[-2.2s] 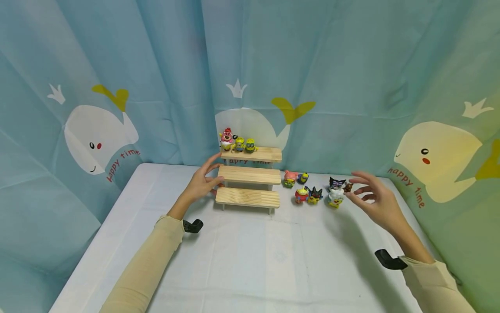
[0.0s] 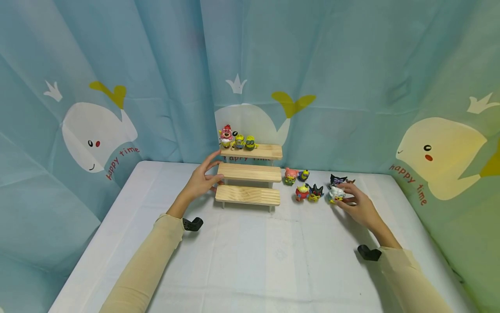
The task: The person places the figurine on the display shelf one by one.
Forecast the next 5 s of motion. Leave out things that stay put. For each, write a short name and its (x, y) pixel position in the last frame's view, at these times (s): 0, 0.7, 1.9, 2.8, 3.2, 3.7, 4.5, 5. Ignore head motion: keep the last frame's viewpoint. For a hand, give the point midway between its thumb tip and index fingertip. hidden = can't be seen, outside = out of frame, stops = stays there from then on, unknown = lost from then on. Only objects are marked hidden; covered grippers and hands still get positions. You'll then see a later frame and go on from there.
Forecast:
yellow figurine with white hat: (337, 195) (337, 196) (352, 184) (335, 168) (316, 155) (291, 142) (269, 141) (266, 141)
right hand: (346, 194) (346, 195) (363, 185) (345, 170) (327, 155) (300, 142) (277, 140) (275, 139)

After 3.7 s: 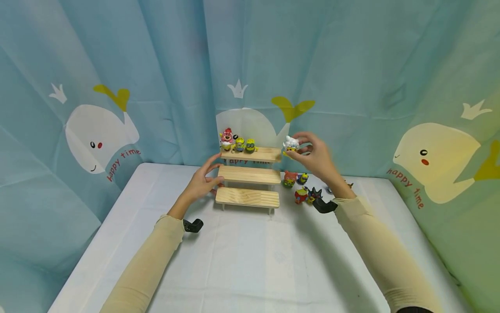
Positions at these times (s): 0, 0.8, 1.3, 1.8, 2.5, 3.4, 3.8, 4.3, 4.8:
yellow figurine with white hat: (291, 145) (269, 144) stops
right hand: (299, 145) (277, 143) (274, 142) (275, 142) (278, 143) (303, 156) (316, 165) (331, 182) (330, 192)

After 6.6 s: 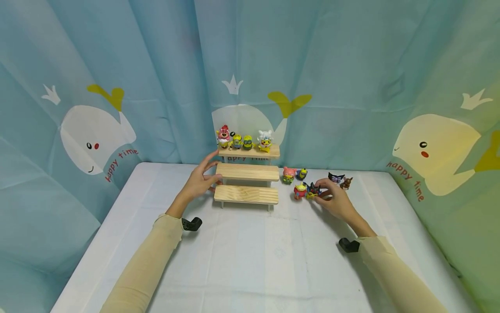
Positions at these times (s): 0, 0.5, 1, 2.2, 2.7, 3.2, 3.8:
yellow figurine with black hat: (312, 191) (315, 191) (322, 185) (326, 178) (316, 175) (294, 171) (269, 167)
right hand: (324, 192) (327, 192) (334, 185) (340, 178) (328, 174) (307, 170) (281, 166)

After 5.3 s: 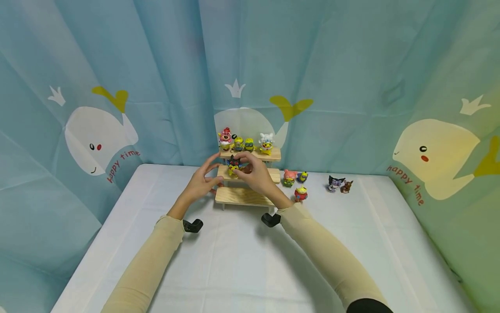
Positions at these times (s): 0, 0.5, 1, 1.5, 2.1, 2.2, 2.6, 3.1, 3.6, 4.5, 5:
right hand: (243, 165) (242, 166) (241, 167) (240, 167) (245, 167) (249, 166) (262, 169) (286, 175) (304, 179) (315, 185) (312, 192)

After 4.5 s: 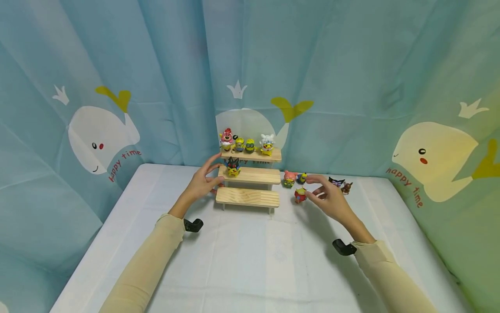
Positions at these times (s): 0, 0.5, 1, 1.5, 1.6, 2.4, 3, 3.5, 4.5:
red and green figurine: (300, 196) (301, 196) (301, 195) (300, 195) (300, 194) (301, 192) (310, 184) (315, 181) (309, 177)
right hand: (315, 186) (312, 193) (311, 194) (310, 194) (309, 194) (309, 191) (319, 183) (327, 179) (320, 176)

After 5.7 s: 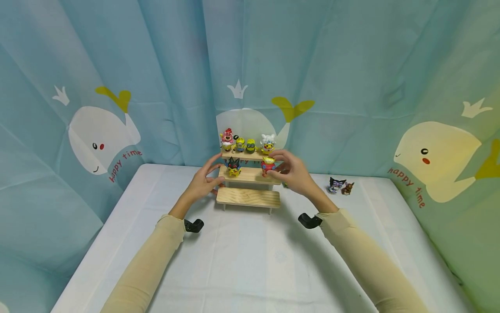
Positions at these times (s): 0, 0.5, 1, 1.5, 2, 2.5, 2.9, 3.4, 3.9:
red and green figurine: (268, 166) (255, 166) (251, 167) stops
right hand: (278, 164) (264, 164) (260, 165) (257, 166) (256, 166) (256, 166) (260, 168) (265, 170) (283, 171)

